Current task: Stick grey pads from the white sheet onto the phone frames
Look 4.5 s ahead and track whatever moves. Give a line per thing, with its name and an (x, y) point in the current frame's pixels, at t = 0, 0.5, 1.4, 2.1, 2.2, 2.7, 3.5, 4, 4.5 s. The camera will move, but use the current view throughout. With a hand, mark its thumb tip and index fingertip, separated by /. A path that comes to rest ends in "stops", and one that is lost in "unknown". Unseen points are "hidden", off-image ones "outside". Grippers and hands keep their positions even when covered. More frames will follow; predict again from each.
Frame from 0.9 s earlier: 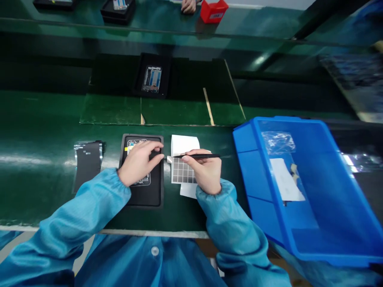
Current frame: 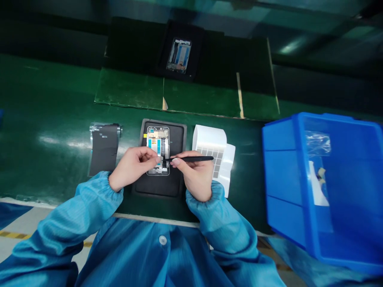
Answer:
black tweezers: (191, 159) (184, 141) (179, 140) (178, 141) (178, 141) (177, 141) (185, 142) stops
small grey pad: (162, 160) (159, 143) (156, 141) (156, 141) (156, 141) (157, 141) hidden hidden hidden
left hand: (162, 158)/(159, 161) (148, 148)/(148, 144) (148, 149)/(150, 145) (148, 149)/(149, 145) (148, 149)/(150, 144) (149, 151)/(154, 142) stops
right hand: (172, 158)/(177, 155) (165, 139)/(170, 141) (162, 138)/(166, 140) (162, 139)/(166, 139) (162, 138)/(166, 140) (162, 139)/(166, 140) (169, 141)/(174, 139) stops

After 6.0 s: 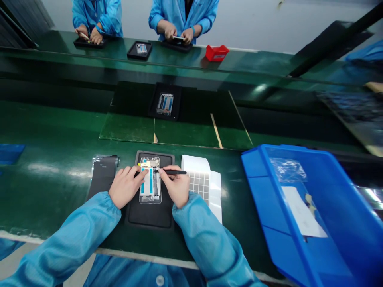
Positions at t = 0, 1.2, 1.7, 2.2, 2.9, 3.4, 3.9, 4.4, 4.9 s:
black tweezers: (172, 172) (181, 173) (184, 175) (168, 174) stops
black tray with phone frame: (151, 190) (151, 190) (122, 182) (88, 178) (34, 172) stops
left hand: (141, 178)/(147, 171) (136, 179)/(134, 169) (106, 171)/(105, 160) unknown
right hand: (160, 169)/(163, 169) (167, 168)/(170, 168) (172, 170)/(173, 170) (158, 173)/(160, 170) (164, 170)/(164, 169) (163, 171)/(162, 173) stops

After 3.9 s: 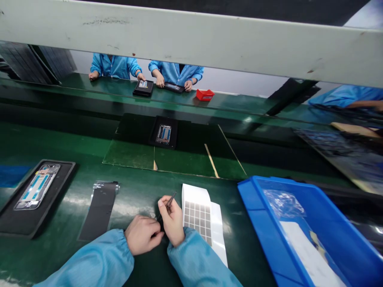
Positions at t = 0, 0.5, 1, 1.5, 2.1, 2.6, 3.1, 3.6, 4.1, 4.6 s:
black tweezers: (167, 206) (166, 206) (167, 203) (176, 153) hidden hidden (223, 180) (222, 208) (205, 206) (205, 206)
black tray with phone frame: (174, 87) (174, 87) (174, 87) (164, 131) (170, 135) (156, 196) (146, 212) (150, 212) stops
left hand: (159, 233)/(154, 237) (158, 232)/(154, 238) (154, 168)/(150, 171) (155, 136)/(151, 137) (167, 145)/(166, 150) (125, 178)/(128, 178) (130, 247)/(124, 243) (185, 206)/(183, 203) stops
right hand: (161, 201)/(160, 203) (160, 200)/(159, 202) (161, 199)/(159, 202) (169, 148)/(171, 153) (175, 147)/(178, 151) (184, 185)/(185, 180) (215, 167)/(202, 173) (206, 208)/(206, 204) (192, 203)/(195, 202) (191, 204)/(194, 203)

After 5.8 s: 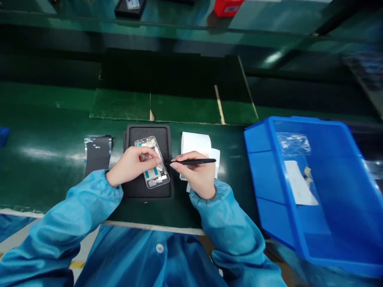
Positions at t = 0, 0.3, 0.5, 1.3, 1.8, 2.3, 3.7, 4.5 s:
black tweezers: (193, 161) (183, 161) (180, 161) (183, 156) (174, 152) (166, 148) (165, 149) (170, 146)
small grey pad: (163, 163) (154, 164) (151, 164) (155, 161) (149, 157) (143, 150) (144, 150) hidden
left hand: (161, 161)/(158, 162) (152, 165)/(150, 167) (150, 163)/(148, 165) (146, 169)/(144, 162) (144, 182)/(147, 170) (141, 166)/(140, 160) (142, 164)/(143, 151) (142, 168)/(145, 153)
right hand: (170, 162)/(177, 160) (162, 163)/(170, 159) (161, 163)/(168, 160) (163, 156)/(171, 155) (155, 152)/(162, 153) (149, 148)/(154, 148) (149, 149)/(154, 149) (153, 145)/(159, 146)

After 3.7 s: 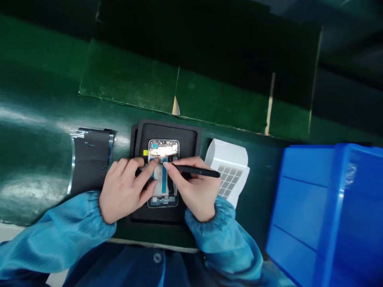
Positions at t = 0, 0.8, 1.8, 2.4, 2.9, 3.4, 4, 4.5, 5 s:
black tweezers: (193, 170) (203, 169) (201, 167) (251, 200) (255, 196) (272, 195) (250, 174) stops
black tray with phone frame: (166, 171) (166, 171) (166, 171) (142, 178) (32, 196) hidden hidden hidden hidden
left hand: (152, 179)/(156, 160) (152, 184)/(158, 164) (150, 186)/(161, 168) (105, 159)/(103, 146) (29, 141)/(25, 139) unknown
right hand: (167, 163)/(174, 164) (174, 161)/(182, 161) (176, 161)/(183, 160) (228, 188)/(231, 181) (242, 188)/(239, 182) (255, 187)/(258, 183) (234, 168)/(235, 165) (231, 169)/(233, 165) (232, 167)/(231, 164)

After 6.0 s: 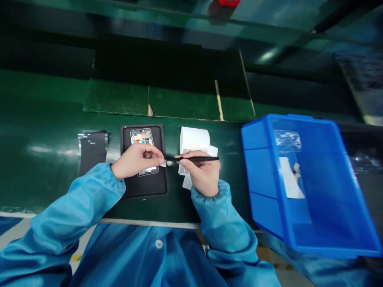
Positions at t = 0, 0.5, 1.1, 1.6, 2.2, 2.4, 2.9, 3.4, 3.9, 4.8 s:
black tweezers: (197, 159) (182, 158) (170, 145) (161, 143) (161, 143) (161, 143) (161, 143) (160, 143) (162, 144) (165, 141)
small grey pad: (169, 163) (153, 162) (145, 149) (141, 144) (140, 143) (140, 143) (140, 143) (141, 143) hidden hidden
left hand: (164, 160)/(162, 160) (152, 159)/(151, 161) (143, 175)/(141, 170) (136, 158)/(135, 153) (135, 156)/(135, 151) (135, 156)/(135, 151) (135, 157)/(136, 151) (136, 156)/(137, 146) (137, 157)/(139, 145) (139, 163)/(140, 148)
right hand: (179, 159)/(182, 156) (166, 159)/(170, 155) (153, 145)/(157, 145) (146, 143)/(149, 143) (147, 143)/(149, 142) (147, 143)/(149, 142) (147, 143)/(149, 143) (146, 143)/(149, 143) (148, 143)/(151, 143) (150, 140)/(153, 141)

